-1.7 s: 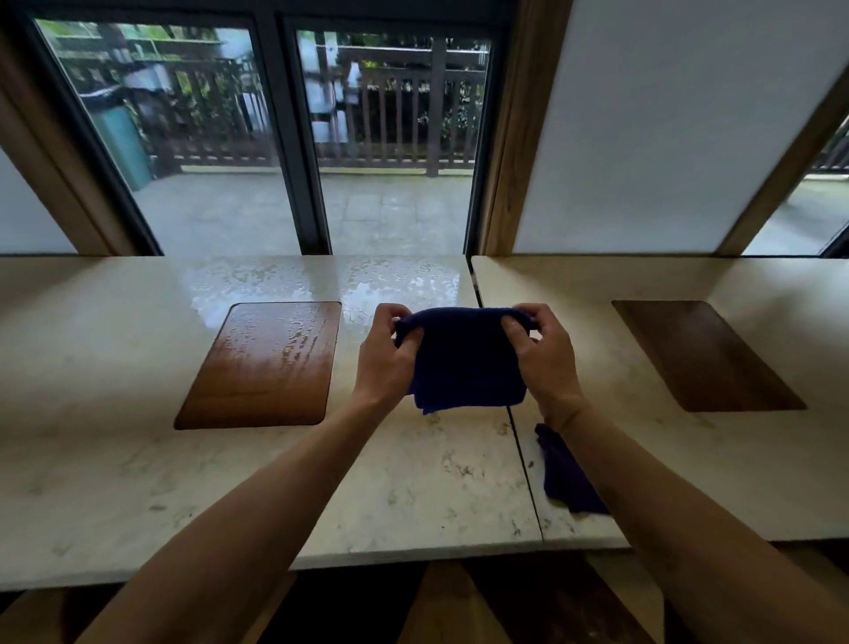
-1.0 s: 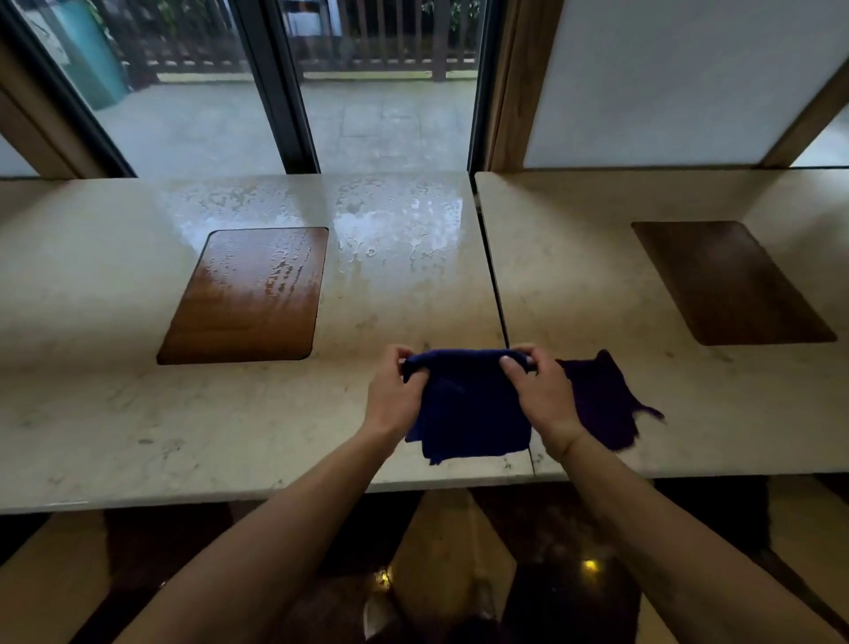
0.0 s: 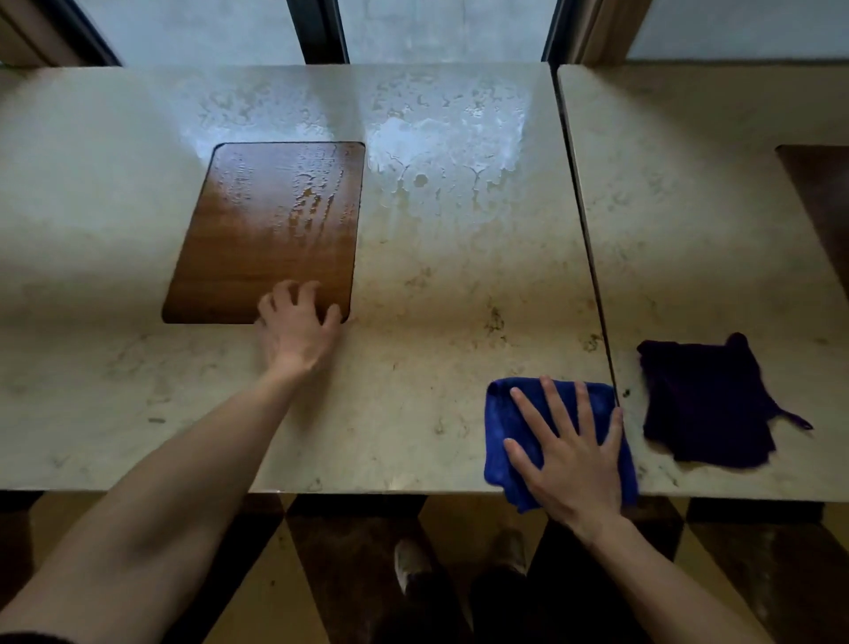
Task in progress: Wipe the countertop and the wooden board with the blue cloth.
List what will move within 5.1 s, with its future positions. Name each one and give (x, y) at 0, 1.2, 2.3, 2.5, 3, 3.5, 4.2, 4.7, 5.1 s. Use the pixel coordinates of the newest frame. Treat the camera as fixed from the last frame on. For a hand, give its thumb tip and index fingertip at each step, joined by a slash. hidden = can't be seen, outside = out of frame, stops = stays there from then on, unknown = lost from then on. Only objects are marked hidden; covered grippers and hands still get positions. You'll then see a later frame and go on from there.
blue cloth: (557, 442) (516, 82) (463, 439) (450, 439) (421, 241) (429, 81) (359, 258) (279, 440) (304, 304)
left hand: (333, 303)/(315, 285) (334, 254)/(314, 240) (329, 258)/(315, 235) (328, 260)/(315, 237) (303, 228)/(296, 205) (304, 231)/(296, 209) (301, 227)/(296, 205) (186, 215)/(181, 193) (182, 215)/(179, 191)
right hand: (512, 440)/(524, 389) (486, 76)/(495, 60) (425, 425)/(446, 383) (410, 419)/(438, 384) (388, 226)/(402, 196) (402, 70)/(410, 58) (328, 264)/(330, 234) (251, 425)/(275, 387) (278, 296)/(298, 260)

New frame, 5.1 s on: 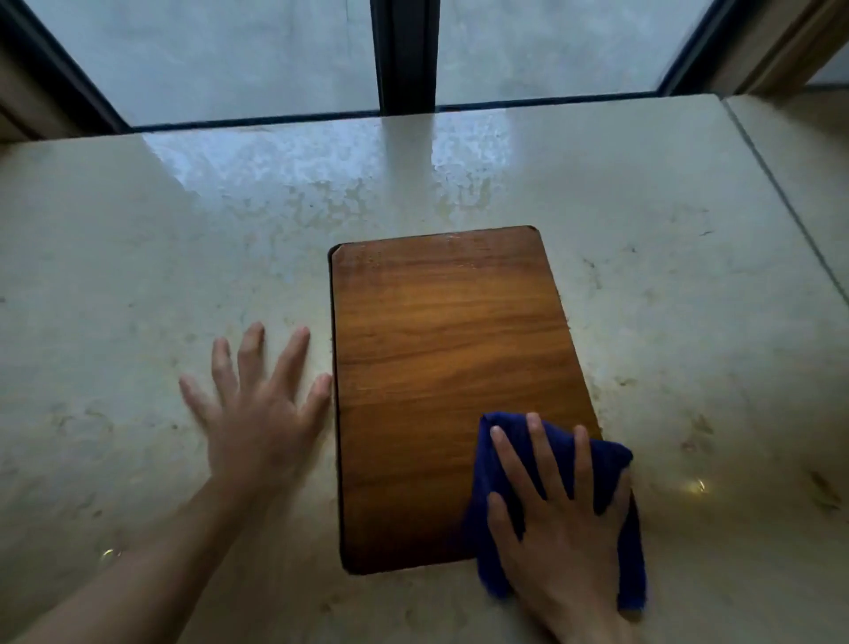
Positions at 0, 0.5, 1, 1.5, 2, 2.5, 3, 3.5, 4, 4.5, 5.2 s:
blue cloth: (554, 511) (547, 479) (553, 533) (509, 312) (481, 111) (441, 232) outside (420, 413) (381, 131) (348, 217) outside
left hand: (320, 378)/(298, 332) (321, 385)/(299, 341) (320, 379)/(299, 334) (320, 383)/(300, 337) (325, 387)/(302, 341) (321, 380)/(299, 335) (320, 386)/(301, 338) (269, 394)/(278, 339) (274, 404)/(280, 347) (269, 393)/(276, 340) (141, 412)/(145, 374)
right hand: (496, 492)/(508, 427) (493, 427)/(502, 376) (511, 576)/(528, 512) (470, 297)/(474, 279) (452, 100)/(458, 103) (404, 262)/(404, 231) outside (366, 395)/(384, 350) (341, 128)/(352, 118) (308, 236)/(306, 206) outside

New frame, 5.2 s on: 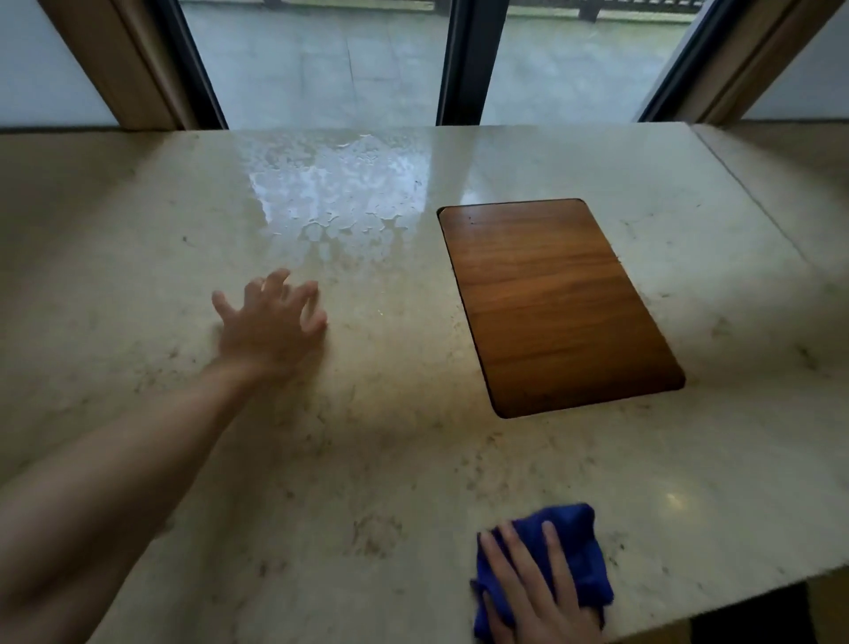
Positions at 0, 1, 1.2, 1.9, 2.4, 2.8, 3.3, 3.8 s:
blue cloth: (543, 571) (394, 125) (379, 129) (416, 388) (380, 579) (351, 290) (336, 138) (301, 205)
left hand: (321, 311)/(311, 290) (261, 315)/(247, 275) (257, 314)/(244, 275) (261, 310)/(248, 273) (185, 316)/(176, 281) (176, 317)/(170, 273) (183, 330)/(176, 281) (172, 315)/(166, 269)
right hand: (480, 581)/(479, 532) (366, 123)/(370, 122) (349, 132)/(349, 125) (377, 417)/(378, 375) (307, 598)/(331, 534) (306, 295)/(320, 263) (303, 137)/(311, 125) (265, 216)/(267, 193)

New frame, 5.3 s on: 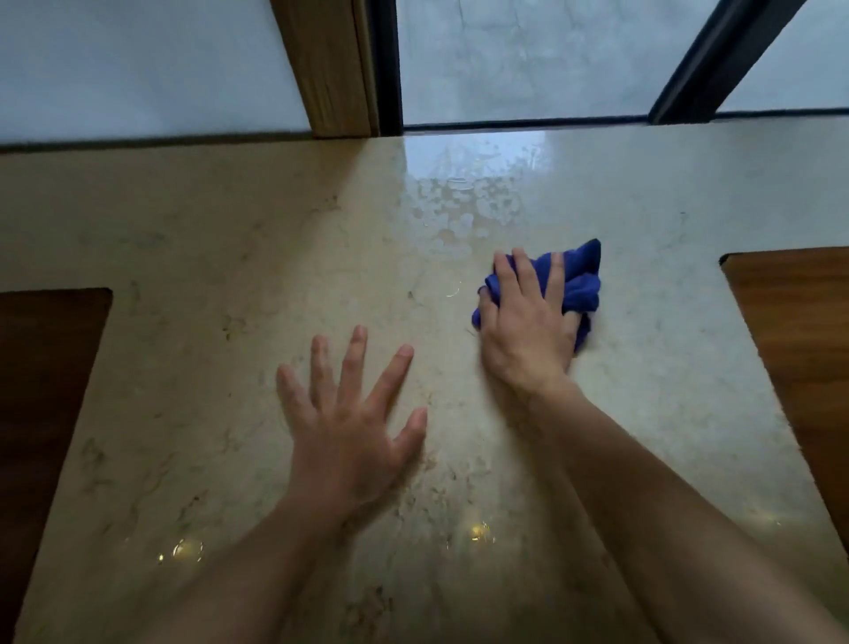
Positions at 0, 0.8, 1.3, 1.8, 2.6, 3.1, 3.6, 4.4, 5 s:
blue cloth: (540, 296) (481, 157) (503, 399) outside (486, 262) (447, 137) (420, 300) outside (427, 239)
left hand: (418, 406)/(402, 341) (416, 411)/(399, 345) (417, 404)/(401, 344) (410, 417)/(405, 358) (317, 410)/(319, 351) (316, 412)/(316, 350) (316, 403)/(319, 347) (309, 404)/(318, 349) (278, 383)/(282, 348)
right hand: (489, 280)/(503, 244) (440, 177)/(434, 152) (449, 422)/(448, 371) outside (438, 253)/(450, 222) (405, 146)/(415, 124) (372, 327)/(379, 282) outside (380, 232)/(394, 200)

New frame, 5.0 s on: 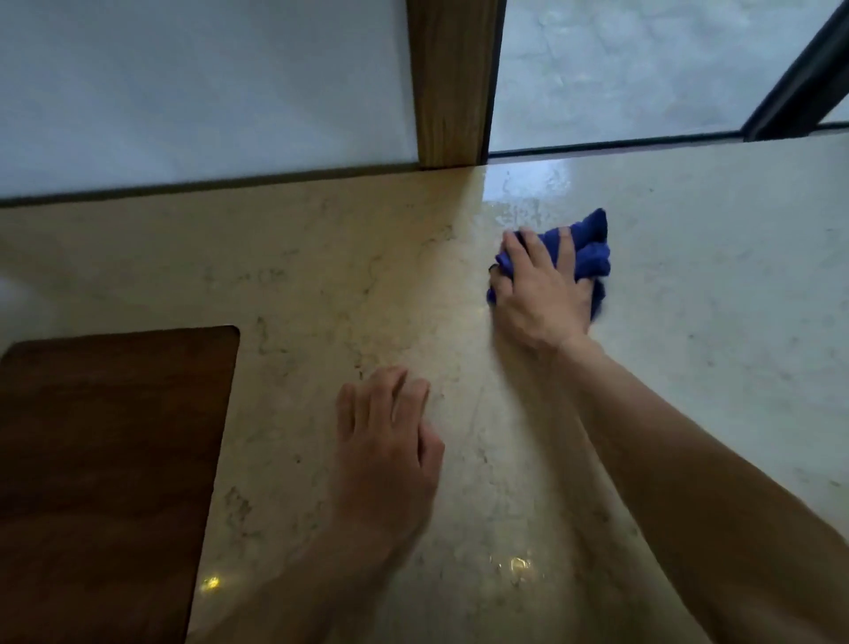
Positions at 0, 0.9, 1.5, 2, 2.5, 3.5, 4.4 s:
blue cloth: (550, 266) (525, 422) outside (500, 534) (464, 196) outside (397, 209)
left hand: (418, 423)/(415, 385) (409, 441)/(409, 407) (264, 514)/(258, 454) (269, 500)/(271, 436) (275, 492)/(272, 433) (218, 514)/(228, 446) (191, 491)/(205, 423)
right hand: (502, 261)/(511, 226) (472, 447)/(467, 387) outside (424, 503)/(448, 446) (417, 190)/(433, 172) outside (337, 203)/(356, 180)

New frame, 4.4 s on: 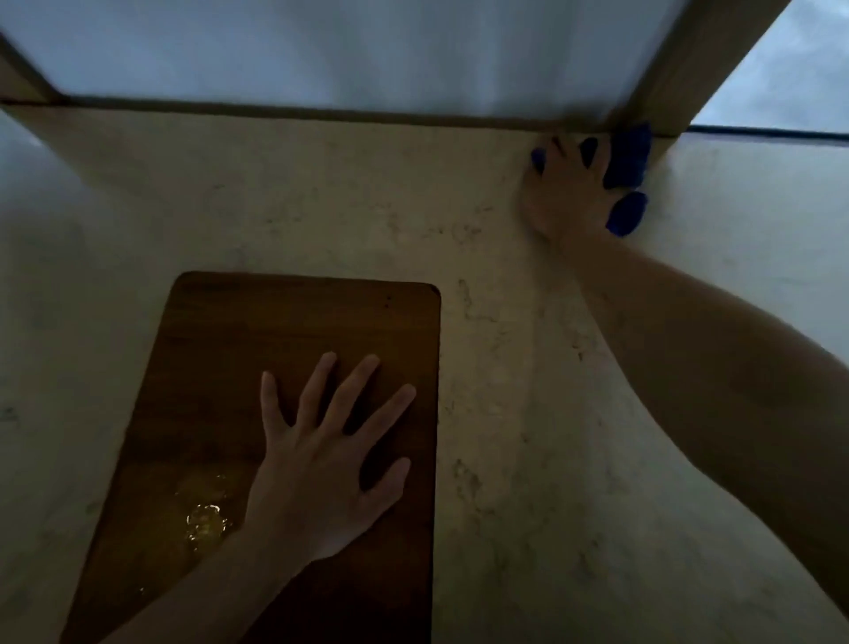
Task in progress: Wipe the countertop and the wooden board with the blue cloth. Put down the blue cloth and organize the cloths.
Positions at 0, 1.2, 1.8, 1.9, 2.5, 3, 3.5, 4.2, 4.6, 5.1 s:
blue cloth: (597, 177) outside outside outside hidden hidden hidden hidden hidden hidden
left hand: (406, 458)/(404, 387) outside outside outside unknown
right hand: (532, 160)/(546, 136) outside outside outside unknown

